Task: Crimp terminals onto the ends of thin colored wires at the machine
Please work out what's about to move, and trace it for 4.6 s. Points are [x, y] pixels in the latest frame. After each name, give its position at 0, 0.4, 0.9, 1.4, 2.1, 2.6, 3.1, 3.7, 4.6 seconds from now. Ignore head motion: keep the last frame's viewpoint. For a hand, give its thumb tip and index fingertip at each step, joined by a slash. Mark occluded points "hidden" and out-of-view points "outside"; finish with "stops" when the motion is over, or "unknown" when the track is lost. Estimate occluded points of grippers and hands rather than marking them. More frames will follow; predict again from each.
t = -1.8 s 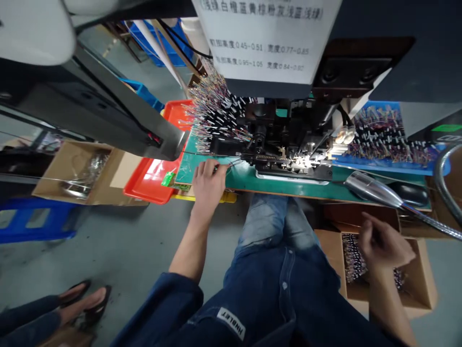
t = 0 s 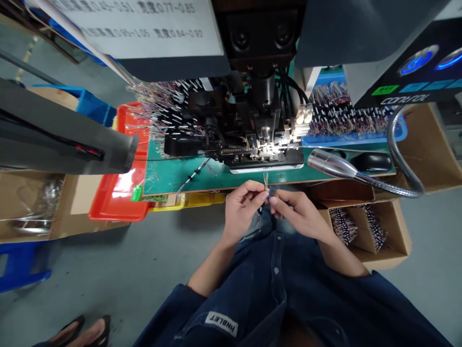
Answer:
colored wire harness with black sleeve: [269, 200] [270, 202] [270, 196] [271, 195] [272, 195] [266, 186] [267, 181] [261, 171] [255, 164]
left hand: [268, 191]/[265, 194] [270, 192]/[266, 196] [276, 194]/[270, 195] [276, 195]/[270, 198] [276, 195]/[271, 199] [273, 187]/[265, 193] [276, 191]/[268, 194] [267, 175]/[265, 182] [261, 166]/[260, 173]
right hand: [272, 197]/[274, 214] [277, 196]/[273, 204] [271, 188]/[269, 189] [272, 187]/[274, 194] [272, 181]/[269, 184] [270, 181]/[265, 173] [266, 174]/[264, 184] [264, 170]/[259, 174] [263, 153]/[262, 170]

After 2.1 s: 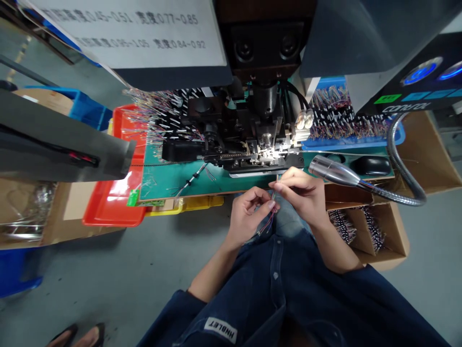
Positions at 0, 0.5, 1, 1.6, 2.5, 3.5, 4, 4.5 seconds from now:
colored wire harness with black sleeve: [274, 203] [268, 198] [269, 194] [264, 186] [261, 179] stops
left hand: [276, 201]/[271, 205] [274, 193]/[265, 199] [276, 196]/[268, 199] [267, 181]/[265, 187] [261, 172]/[260, 178] [260, 174]/[258, 179] stops
right hand: [272, 187]/[269, 190] [271, 188]/[265, 180] [266, 181]/[264, 190] [264, 176]/[259, 179] [263, 159]/[262, 175] [265, 158]/[264, 173] [264, 160]/[259, 171] [262, 167]/[254, 173]

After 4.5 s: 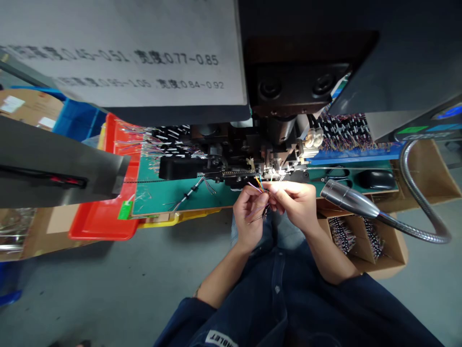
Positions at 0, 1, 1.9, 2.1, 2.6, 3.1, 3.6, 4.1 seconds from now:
right hand: [268, 186]/[258, 190] [269, 179]/[265, 191] [267, 179]/[264, 192] [268, 178]/[265, 191] [269, 177]/[263, 189] [266, 180]/[261, 189] [270, 177]/[265, 191] [265, 183]/[259, 186]

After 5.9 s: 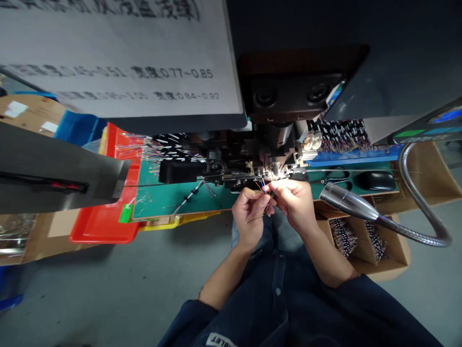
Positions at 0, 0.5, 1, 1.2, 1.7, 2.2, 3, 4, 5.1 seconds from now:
colored wire harness with black sleeve: [268, 200] [267, 200] [269, 200] [269, 200] [269, 201] [270, 201] [271, 202] [276, 211] [292, 245]
left hand: [267, 194]/[261, 201] [265, 193]/[261, 197] [267, 195]/[264, 201] [265, 193]/[262, 199] [267, 194]/[264, 200] [265, 194]/[263, 200] [269, 196]/[264, 201] [270, 204]/[266, 210] [295, 240]/[282, 237]
right hand: [270, 181]/[264, 192] [268, 180]/[262, 191] [268, 181]/[260, 192] [269, 180]/[261, 191] [266, 183]/[259, 192] [269, 180]/[261, 190] [266, 182]/[261, 194] [270, 196]/[264, 205] unknown

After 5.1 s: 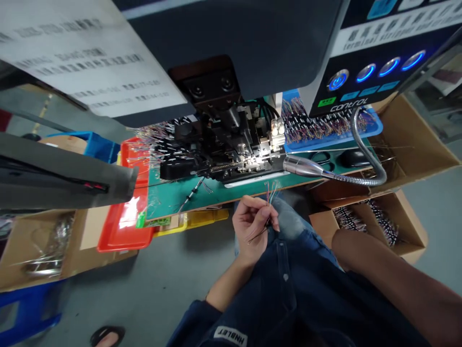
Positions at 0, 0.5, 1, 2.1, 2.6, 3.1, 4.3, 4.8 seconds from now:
colored wire harness with black sleeve: [192, 194] [192, 194] [192, 194] [192, 194] [192, 191] [219, 211] [252, 211] [259, 208]
left hand: [268, 205]/[262, 209] [274, 212]/[267, 214] [272, 211]/[265, 213] [244, 208]/[245, 209] [198, 188]/[193, 185] [220, 209]/[220, 210] [248, 200]/[249, 202] [261, 203]/[260, 206]

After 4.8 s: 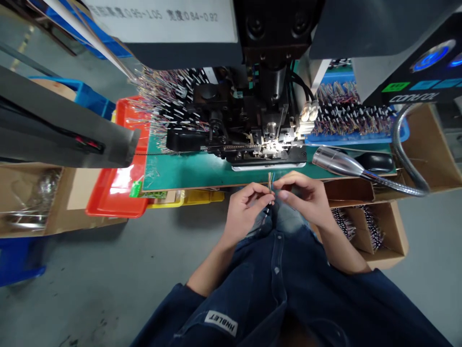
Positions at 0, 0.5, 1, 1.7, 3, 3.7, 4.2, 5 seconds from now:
colored wire harness with black sleeve: [271, 200] [273, 197] [275, 197] [273, 193] [268, 191] [269, 187] [265, 177] [260, 165]
left hand: [274, 195]/[271, 197] [276, 193]/[271, 194] [274, 192]/[268, 197] [277, 190]/[270, 195] [273, 190]/[268, 194] [274, 195]/[269, 197] [268, 178]/[264, 185] [262, 167]/[261, 173]
right hand: [279, 194]/[276, 186] [273, 189]/[270, 187] [273, 191]/[274, 195] [271, 190]/[275, 200] [276, 177]/[271, 178] [270, 171]/[268, 180] [270, 171]/[262, 166] [268, 155]/[264, 167]

